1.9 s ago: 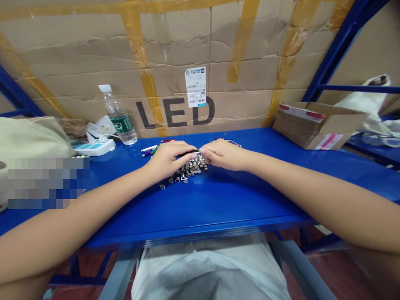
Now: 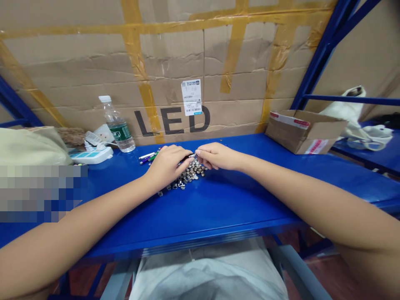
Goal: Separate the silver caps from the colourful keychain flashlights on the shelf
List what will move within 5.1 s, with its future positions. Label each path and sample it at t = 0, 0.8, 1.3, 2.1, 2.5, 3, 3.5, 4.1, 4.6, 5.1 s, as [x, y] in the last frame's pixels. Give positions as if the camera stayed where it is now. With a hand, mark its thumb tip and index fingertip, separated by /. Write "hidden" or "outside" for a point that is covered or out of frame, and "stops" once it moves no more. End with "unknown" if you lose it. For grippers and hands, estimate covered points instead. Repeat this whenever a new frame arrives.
black keychain flashlight: [189, 157] [184, 159] [193, 164] [184, 156] [181, 154] [185, 155] [184, 157] [186, 155] [187, 156] [188, 148]
left hand: [193, 159]/[192, 156] [189, 160]/[190, 158] [201, 166]/[197, 170] [187, 156]/[195, 154] [187, 154]/[191, 155] [188, 155]/[193, 154] [191, 158]/[193, 148] [187, 157]/[189, 148] [189, 159]/[190, 146] [184, 150]/[185, 144]
right hand: [196, 150]/[202, 161] [233, 158]/[232, 160] [199, 160]/[203, 162] [191, 155]/[197, 160] [191, 158]/[199, 165] [195, 158]/[203, 165] [196, 153]/[202, 158] [197, 153]/[203, 158] [197, 154]/[202, 158] [194, 153]/[199, 159]

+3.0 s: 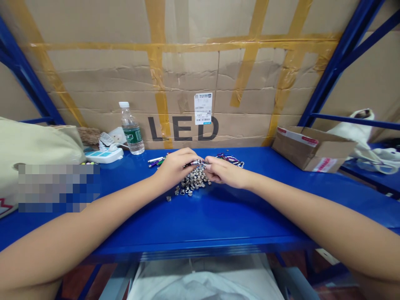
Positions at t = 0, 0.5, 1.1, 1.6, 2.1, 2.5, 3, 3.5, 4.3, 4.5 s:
black keychain flashlight: [196, 163] [195, 164] [197, 162] [198, 163] [198, 155] [159, 144] [165, 149] [194, 150] stops
small silver cap: hidden hidden hidden hidden hidden hidden hidden hidden [175, 147] [195, 158]
left hand: [199, 162]/[203, 162] [200, 166]/[203, 156] [197, 164]/[199, 156] [199, 166]/[201, 154] [194, 158]/[195, 152] [158, 143]/[158, 143] [162, 149]/[166, 146] [185, 143]/[188, 141] [173, 152]/[173, 150] [191, 162]/[196, 156]
right hand: [205, 166]/[212, 174] [206, 161]/[212, 166] [206, 161]/[212, 167] [206, 162]/[211, 167] [203, 161]/[207, 167] [215, 158]/[216, 158] [215, 164]/[215, 164] [217, 163]/[216, 163] [212, 168]/[212, 168] [213, 176]/[210, 175]

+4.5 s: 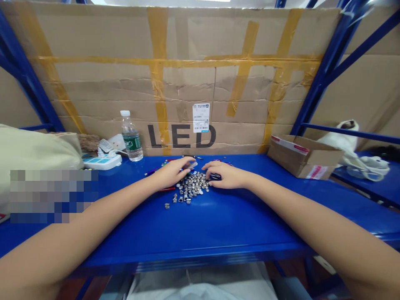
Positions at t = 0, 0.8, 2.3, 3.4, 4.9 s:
small silver cap: [193, 165] [196, 172] stops
left hand: [189, 169]/[194, 163] [191, 176]/[198, 174] [192, 174]/[198, 171] [192, 176]/[198, 174] [189, 172]/[195, 171]
right hand: [210, 183]/[207, 181] [206, 174]/[205, 177] [209, 176]/[208, 176] [204, 172]/[203, 173] [200, 181]/[199, 181]

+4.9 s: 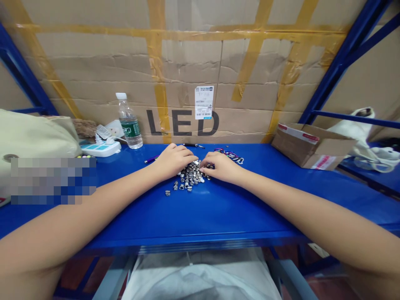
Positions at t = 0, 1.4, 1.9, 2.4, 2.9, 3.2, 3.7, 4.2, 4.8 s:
right hand: [201, 169]/[200, 169] [201, 161]/[201, 163] [217, 179]/[216, 178] [213, 173]/[212, 177] [203, 158]/[202, 160] stops

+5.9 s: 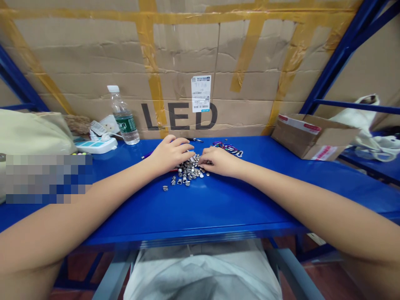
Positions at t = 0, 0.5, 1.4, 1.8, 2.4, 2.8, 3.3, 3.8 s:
right hand: [202, 165]/[199, 168] [203, 150]/[201, 151] [205, 152]/[200, 153] [204, 166]/[203, 168] [200, 156]/[199, 157] [199, 153]/[198, 155] [202, 156]/[196, 156] [204, 169]/[201, 170]

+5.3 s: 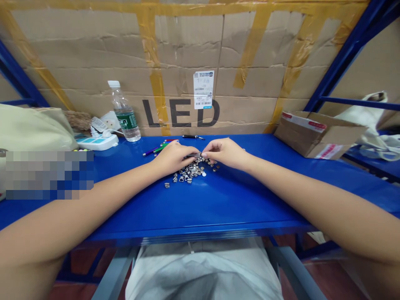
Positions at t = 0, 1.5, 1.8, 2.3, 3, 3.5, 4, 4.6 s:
small silver cap: [198, 155] [187, 139] [188, 140] [188, 140] [189, 141] stops
left hand: [196, 158]/[199, 158] [190, 145]/[189, 143] [190, 146]/[190, 144] [191, 146]/[191, 144] [191, 147]/[192, 145] stops
right hand: [202, 155]/[203, 156] [213, 157]/[209, 159] [198, 160]/[193, 157] [195, 159]/[192, 159] [195, 158]/[194, 158] [199, 153]/[198, 154] [202, 154]/[198, 157] [209, 153]/[201, 154]

